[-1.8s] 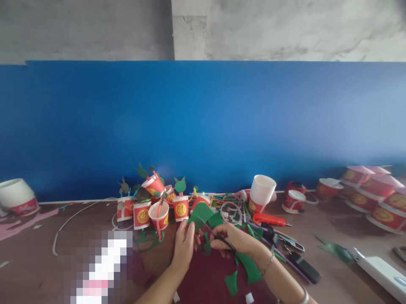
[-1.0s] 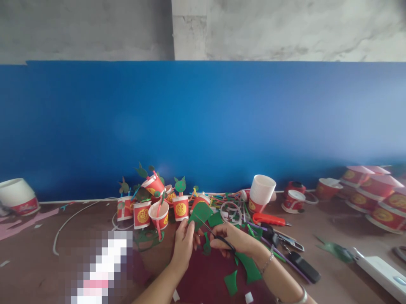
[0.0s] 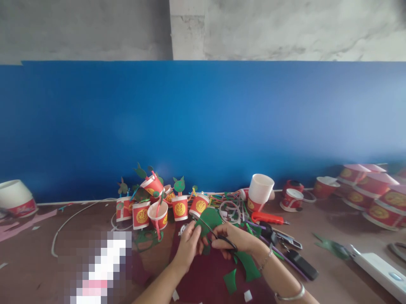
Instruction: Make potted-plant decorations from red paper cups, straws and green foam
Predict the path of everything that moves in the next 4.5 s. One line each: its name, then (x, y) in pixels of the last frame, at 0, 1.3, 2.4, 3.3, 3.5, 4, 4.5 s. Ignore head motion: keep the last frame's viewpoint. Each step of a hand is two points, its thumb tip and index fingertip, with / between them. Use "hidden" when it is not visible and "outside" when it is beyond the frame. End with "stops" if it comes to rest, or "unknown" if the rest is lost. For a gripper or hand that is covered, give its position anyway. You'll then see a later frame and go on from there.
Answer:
black-handled scissors: (214, 235) (208, 234) stops
left hand: (203, 225)/(203, 231) (198, 221)/(194, 230) (199, 223)/(197, 229) (198, 222)/(195, 230) (199, 222)/(196, 231) (199, 222)/(196, 231) (196, 221)/(191, 232)
right hand: (212, 245)/(216, 248) (198, 240)/(203, 242) stops

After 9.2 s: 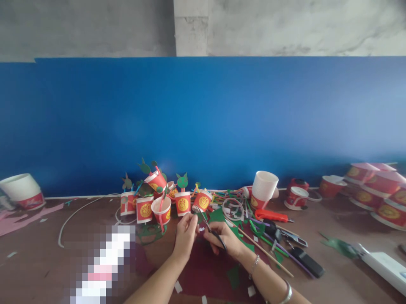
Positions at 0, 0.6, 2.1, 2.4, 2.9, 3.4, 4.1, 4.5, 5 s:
left hand: (197, 214)/(195, 227) (203, 221)/(201, 229) (200, 217)/(197, 230) (200, 217)/(199, 228) (200, 217)/(198, 229) (201, 218)/(198, 231) (199, 216)/(196, 231) stops

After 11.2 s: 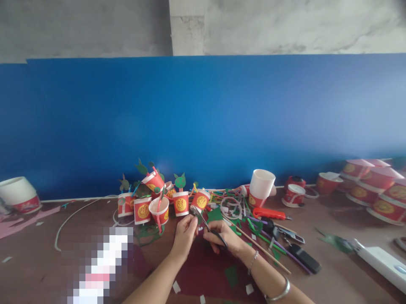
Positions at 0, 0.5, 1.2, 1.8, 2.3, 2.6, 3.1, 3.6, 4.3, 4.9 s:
black-handled scissors: (210, 230) (210, 230) (210, 230) (211, 232) (211, 230) (226, 213) (219, 214) (229, 214) (219, 221) (208, 227)
large green foam leaf piece: (215, 215) (215, 215) (215, 215) (215, 215) (215, 215) (215, 215) (215, 215) (214, 211) (191, 203) (195, 206)
long green foam offcut: (239, 236) (239, 236) (239, 236) (239, 236) (239, 236) (239, 236) (239, 236) (240, 233) (241, 222) (241, 222)
left hand: (198, 218)/(195, 231) (196, 217)/(194, 230) (196, 217)/(194, 230) (198, 217)/(195, 229) (198, 217)/(194, 229) (202, 224)/(204, 225) (201, 227)/(206, 226) (203, 221)/(202, 218) (191, 213)/(192, 223) (199, 218)/(196, 229)
right hand: (203, 235)/(208, 241) (203, 237)/(208, 241) (203, 238)/(208, 242) (204, 240)/(210, 243) (204, 240)/(211, 242) (221, 214)/(220, 212) (230, 228)/(222, 217) (225, 218)/(221, 210) (208, 223)/(210, 222) (199, 230)/(202, 233)

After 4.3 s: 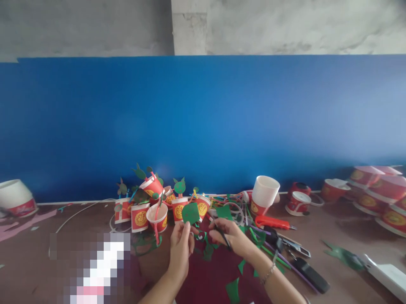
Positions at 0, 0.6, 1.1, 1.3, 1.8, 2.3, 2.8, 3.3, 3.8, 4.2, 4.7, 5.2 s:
black-handled scissors: (219, 231) (209, 238) (208, 238) (208, 237) stops
large green foam leaf piece: (191, 214) (195, 217) (195, 219) (194, 221) (196, 221) stops
left hand: (190, 222)/(191, 232) (199, 227)/(195, 239) (200, 229)/(199, 236) (195, 226)/(193, 237) (197, 227)/(193, 239) (197, 228)/(195, 237) (198, 228)/(195, 236) (195, 226)/(195, 236) (197, 227)/(196, 236) (195, 225)/(195, 233) (195, 225)/(196, 231) (195, 225)/(193, 236)
right hand: (209, 233)/(210, 231) (199, 242)/(202, 244) (199, 240)/(202, 244) (199, 240)/(203, 246) (199, 239)/(203, 245) (200, 241)/(205, 245) stops

